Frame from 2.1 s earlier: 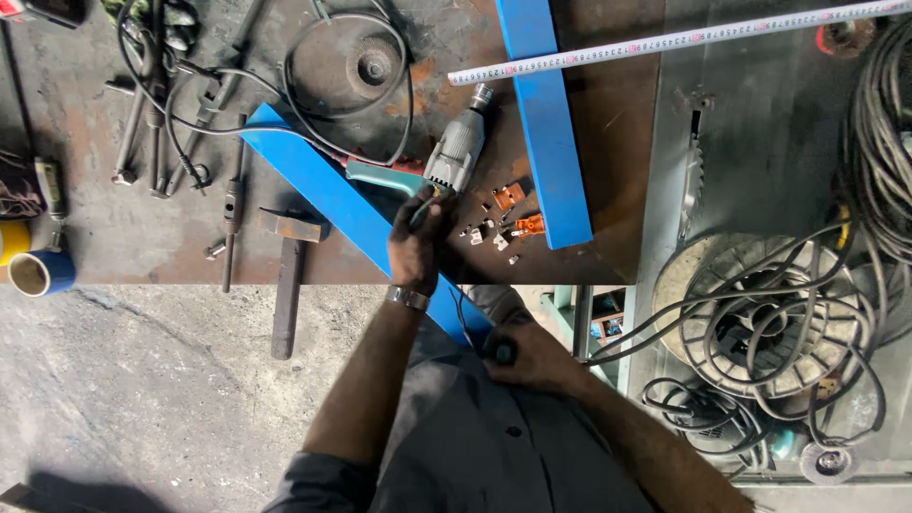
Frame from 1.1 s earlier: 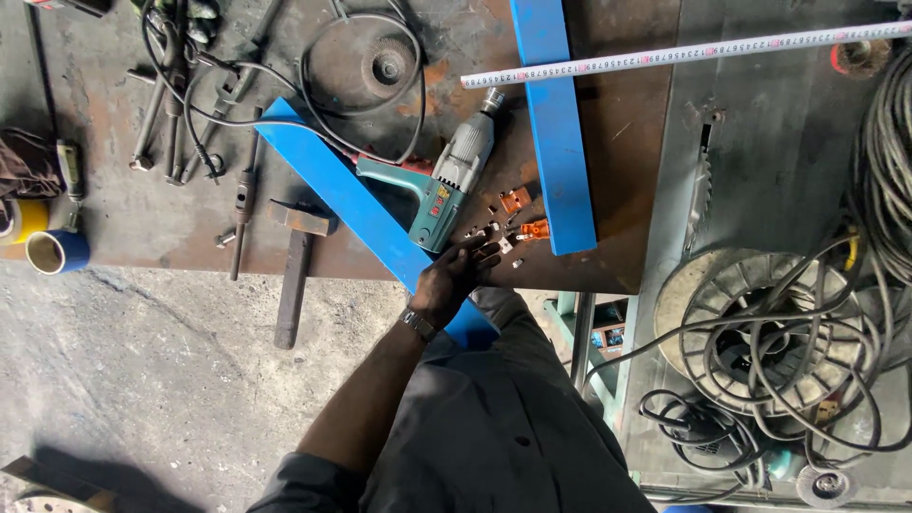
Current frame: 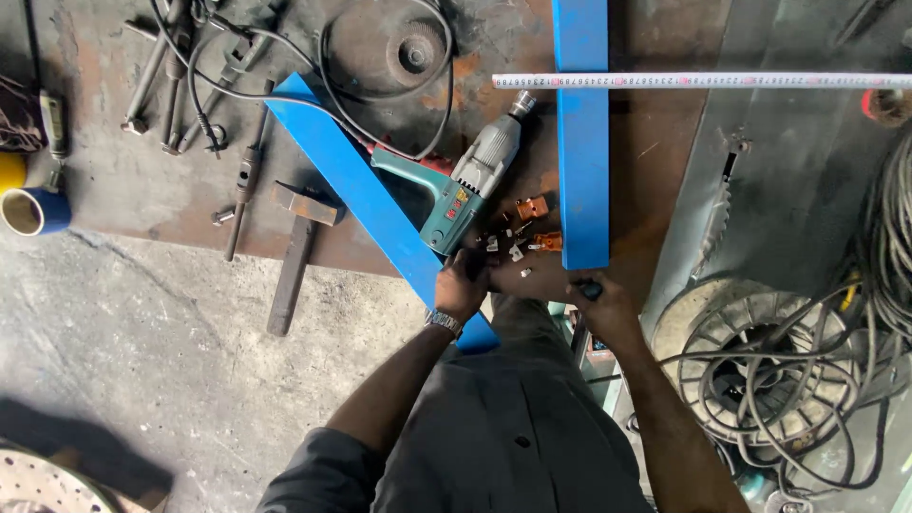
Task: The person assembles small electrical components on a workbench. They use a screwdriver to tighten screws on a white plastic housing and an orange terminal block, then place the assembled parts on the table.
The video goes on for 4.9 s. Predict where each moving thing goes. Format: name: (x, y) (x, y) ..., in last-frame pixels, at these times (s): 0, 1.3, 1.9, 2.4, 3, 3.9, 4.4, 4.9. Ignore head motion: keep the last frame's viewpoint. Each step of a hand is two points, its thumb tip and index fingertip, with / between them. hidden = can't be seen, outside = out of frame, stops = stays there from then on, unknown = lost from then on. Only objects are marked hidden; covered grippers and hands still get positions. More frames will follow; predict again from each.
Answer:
black-handled screwdriver: (586, 302) (617, 233) (609, 242) stops
small white switch part with metal contacts: (514, 252) (509, 254) (485, 259) (486, 256) (499, 265) (511, 269) stops
left hand: (488, 269)/(478, 256) (513, 261)/(506, 238) (494, 265)/(478, 250) (493, 265)/(482, 250) (498, 274)/(497, 256) (503, 278)/(503, 261) stops
right hand: (569, 286)/(575, 279) (581, 242)/(597, 226) (528, 250)/(521, 233) (526, 251)/(524, 238) (528, 271)/(530, 261) (528, 268)/(532, 261) (529, 271)/(531, 267) (529, 272)/(532, 269)

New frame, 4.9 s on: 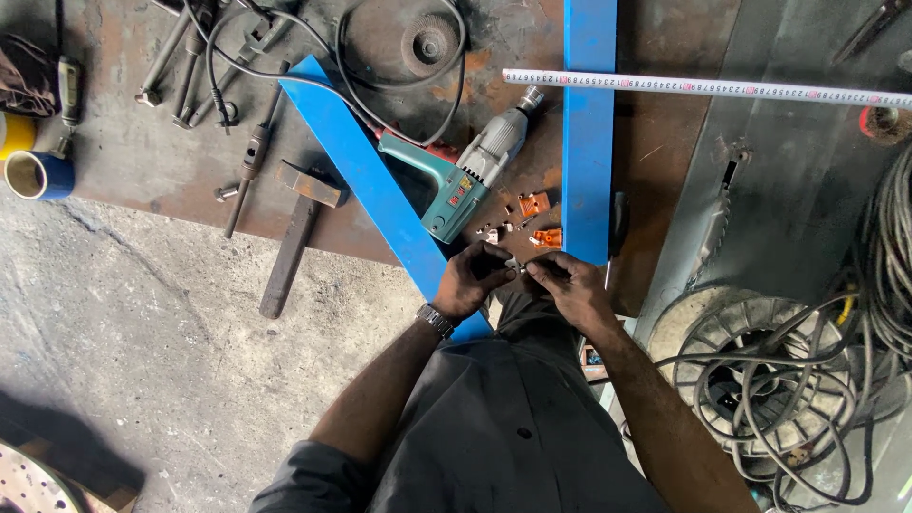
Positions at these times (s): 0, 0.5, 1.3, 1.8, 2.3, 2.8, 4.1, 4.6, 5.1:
small white switch part with metal contacts: (514, 265) (514, 268) (484, 262) (496, 262) (509, 268) (514, 267) (517, 280) (519, 286) (520, 288)
left hand: (512, 276)/(507, 260) (509, 280)/(504, 265) (485, 272)/(477, 258) (491, 270)/(491, 259) (503, 277)/(501, 251) (508, 278)/(510, 254) (509, 297)/(510, 267) stops
right hand: (532, 270)/(534, 268) (530, 274)/(535, 271) (545, 239)/(532, 219) (523, 248)/(527, 236) (529, 261)/(533, 254) (531, 265)/(533, 257) (533, 283)/(539, 273) (536, 293)/(540, 278) (537, 296)/(543, 287)

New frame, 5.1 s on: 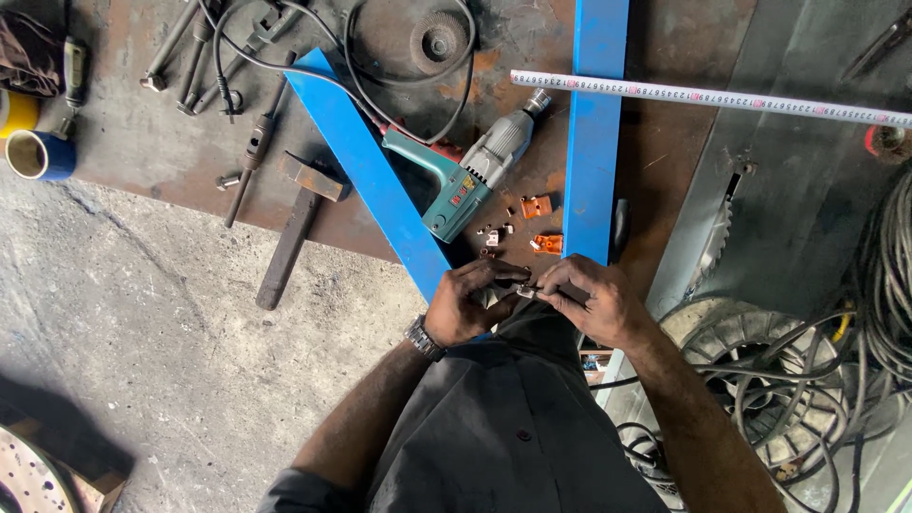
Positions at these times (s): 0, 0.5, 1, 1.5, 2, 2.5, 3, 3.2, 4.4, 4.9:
small white switch part with metal contacts: (526, 291) (525, 286) (528, 288) (529, 294) (528, 294) (526, 301) (529, 306) (529, 308) (538, 310) (538, 309)
left hand: (514, 306)/(520, 275) (514, 306)/(519, 272) (513, 305)/(518, 270) (513, 306)/(522, 282) (518, 304)/(518, 285) (516, 305)/(515, 289) (515, 313)/(519, 297) (509, 316)/(520, 298) (508, 324)/(526, 300) (515, 320)/(529, 296)
right hand: (542, 299)/(549, 291) (543, 298)/(549, 284) (551, 301)/(567, 281) (564, 303)/(569, 285) (550, 309)/(546, 295) (547, 317)/(544, 304) (548, 322)/(546, 309) (547, 323)/(545, 309) (564, 315)/(556, 302) (562, 317)/(558, 303)

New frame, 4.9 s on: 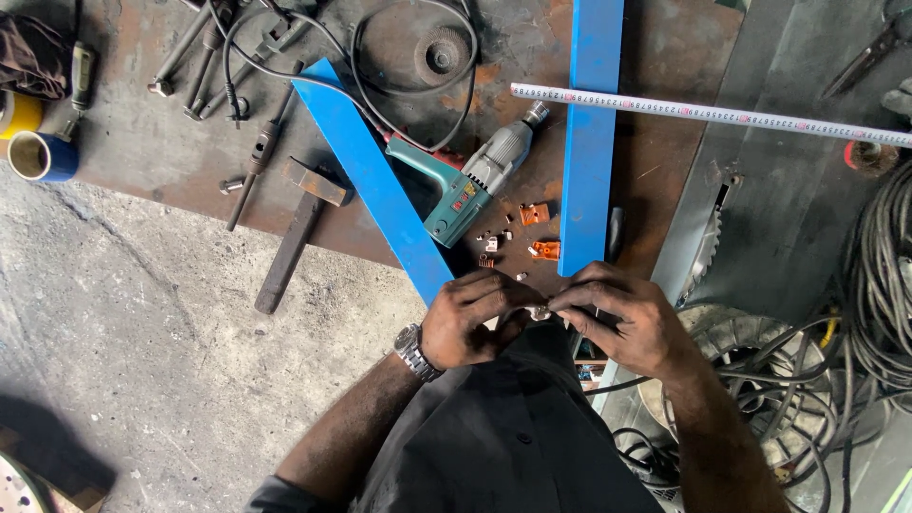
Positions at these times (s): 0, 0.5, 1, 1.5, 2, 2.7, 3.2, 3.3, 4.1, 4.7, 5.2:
small white switch part with metal contacts: (539, 312) (541, 309) (540, 306) (539, 306) (542, 306) (542, 305) (545, 304) (544, 304) (540, 302) (539, 294) (537, 295)
left hand: (516, 324)/(530, 299) (519, 322)/(528, 299) (522, 323)/(533, 291) (520, 320)/(532, 295) (521, 319)/(534, 294) (518, 322)/(533, 292) (524, 324)/(538, 296) (526, 323)/(538, 296) (526, 322)/(532, 293) (527, 315)/(533, 280) (525, 311)/(525, 284)
right hand: (562, 319)/(558, 306) (565, 317)/(562, 303) (559, 318)/(559, 304) (561, 314)/(559, 302) (562, 316)/(559, 301) (563, 309)/(561, 297) (565, 308)/(561, 296) (566, 309)/(561, 293) (559, 312)/(557, 293) (564, 297)/(565, 284) (564, 303)/(562, 290)

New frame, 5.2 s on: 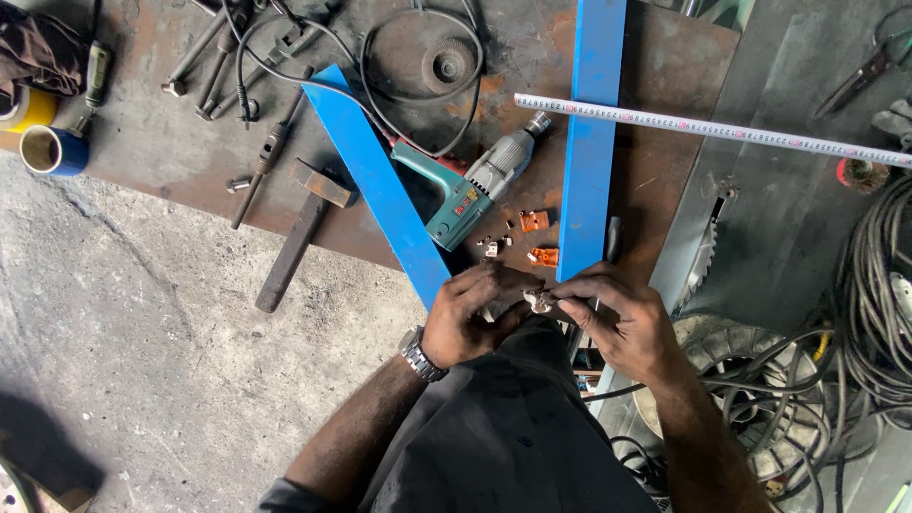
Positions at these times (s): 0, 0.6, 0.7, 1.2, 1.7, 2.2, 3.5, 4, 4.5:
small white switch part with metal contacts: (539, 299) (543, 317) (545, 317) (540, 316) (538, 316) (535, 300) (524, 283) (493, 256) (522, 281)
left hand: (527, 315)/(527, 287) (527, 325)/(538, 313) (524, 327)/(541, 315) (516, 327)/(536, 322) (516, 326)/(533, 320) (527, 318)/(521, 285) (509, 294)/(500, 272) (482, 269)/(474, 248) (507, 287)/(499, 265)
right hand: (565, 308)/(563, 295) (572, 305)/(565, 305) (570, 305)/(567, 306) (573, 315)/(569, 305) (560, 316)/(567, 304) (555, 312)/(563, 296) (567, 299)/(559, 289) (561, 270)/(559, 260) (537, 274)/(536, 268)

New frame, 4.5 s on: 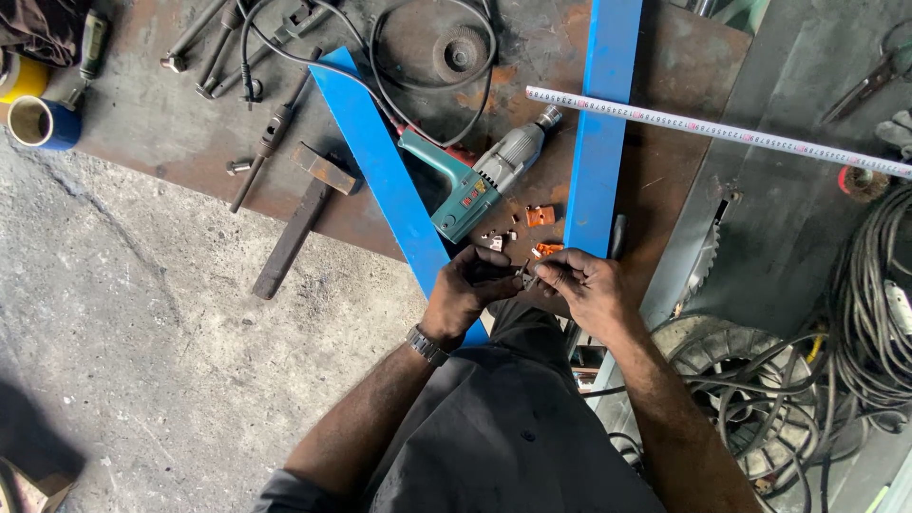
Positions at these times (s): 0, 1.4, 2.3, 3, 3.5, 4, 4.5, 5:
small white switch part with metal contacts: (526, 279) hidden hidden (475, 278) (476, 267) (486, 266) (494, 266) (499, 264)
white plastic housing: (496, 242) (496, 242) (496, 242) (496, 242) (501, 239) (527, 251) (533, 275) (531, 278)
left hand: (511, 284)/(503, 263) (524, 276)/(523, 254) (513, 325)/(511, 305) (487, 285)/(477, 273) (489, 277)/(477, 263) (495, 276)/(488, 263) (505, 280)/(499, 266) (509, 273)/(504, 263)

